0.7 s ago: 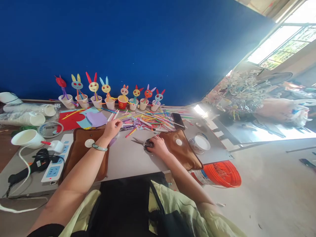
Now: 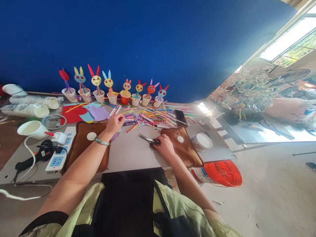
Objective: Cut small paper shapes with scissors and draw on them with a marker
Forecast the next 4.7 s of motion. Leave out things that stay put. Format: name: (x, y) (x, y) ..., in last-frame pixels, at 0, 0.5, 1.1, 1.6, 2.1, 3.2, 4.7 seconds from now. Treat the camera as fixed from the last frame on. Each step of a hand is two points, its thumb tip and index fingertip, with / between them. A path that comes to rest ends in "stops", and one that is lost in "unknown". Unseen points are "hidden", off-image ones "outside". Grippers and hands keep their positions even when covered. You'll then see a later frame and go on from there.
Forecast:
left hand: (124, 118)/(124, 119) (123, 117)/(123, 118) (121, 116)/(122, 117) (120, 115)/(120, 116) (120, 116)/(121, 116) (117, 124)/(112, 125) (89, 134)/(88, 136)
right hand: (154, 145)/(155, 141) (154, 143)/(155, 142) (154, 144)/(154, 142) (154, 142)/(151, 142) (151, 139)/(149, 138) (134, 157)/(133, 157) (135, 156)/(134, 157)

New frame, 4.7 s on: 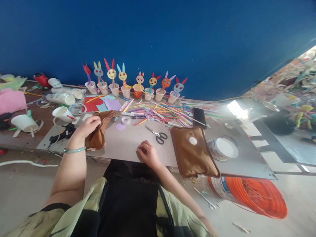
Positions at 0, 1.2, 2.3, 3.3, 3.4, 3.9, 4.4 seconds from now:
left hand: (100, 122)/(99, 124) (101, 123)/(98, 125) (101, 124)/(98, 127) (102, 124)/(99, 127) (102, 124)/(99, 128) (104, 125)/(102, 128) (105, 125)/(104, 129)
right hand: (139, 149)/(137, 150) (139, 149)/(138, 151) (129, 122)/(127, 120) (130, 124)/(127, 121) (129, 123)/(127, 121) (128, 127)/(124, 124) (135, 140)/(135, 137)

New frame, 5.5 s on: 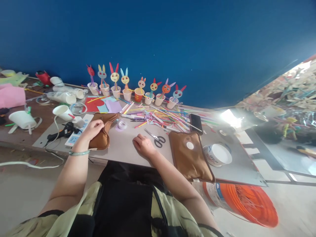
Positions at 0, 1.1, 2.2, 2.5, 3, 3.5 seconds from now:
left hand: (104, 125)/(102, 128) (107, 127)/(104, 130) (110, 128)/(108, 131) (116, 131)/(115, 130) (116, 133)/(114, 130) (126, 135)/(127, 132)

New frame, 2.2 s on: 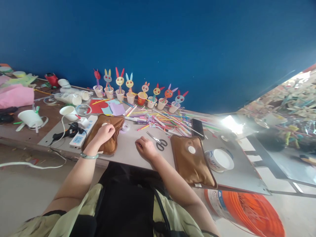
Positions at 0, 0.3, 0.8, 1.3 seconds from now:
left hand: (113, 130)/(112, 132) (118, 133)/(118, 131) (119, 135)/(117, 132) (129, 137)/(130, 135)

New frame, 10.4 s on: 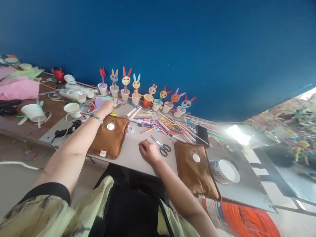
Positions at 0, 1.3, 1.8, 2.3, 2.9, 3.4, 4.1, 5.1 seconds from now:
yellow paper sheet: hidden hidden hidden (117, 102) (154, 126) (164, 131) (161, 125) (158, 122)
left hand: (111, 107)/(113, 109) (118, 114)/(118, 113) (118, 110)/(119, 109) (112, 98)/(111, 98) (151, 133)/(152, 135) (157, 126)/(152, 116) (151, 122)/(150, 124) (151, 127)/(151, 126)
right hand: (141, 146)/(139, 146) (141, 145)/(139, 147) (141, 145)/(139, 147) (141, 145)/(139, 146) (161, 133)/(154, 135) unknown

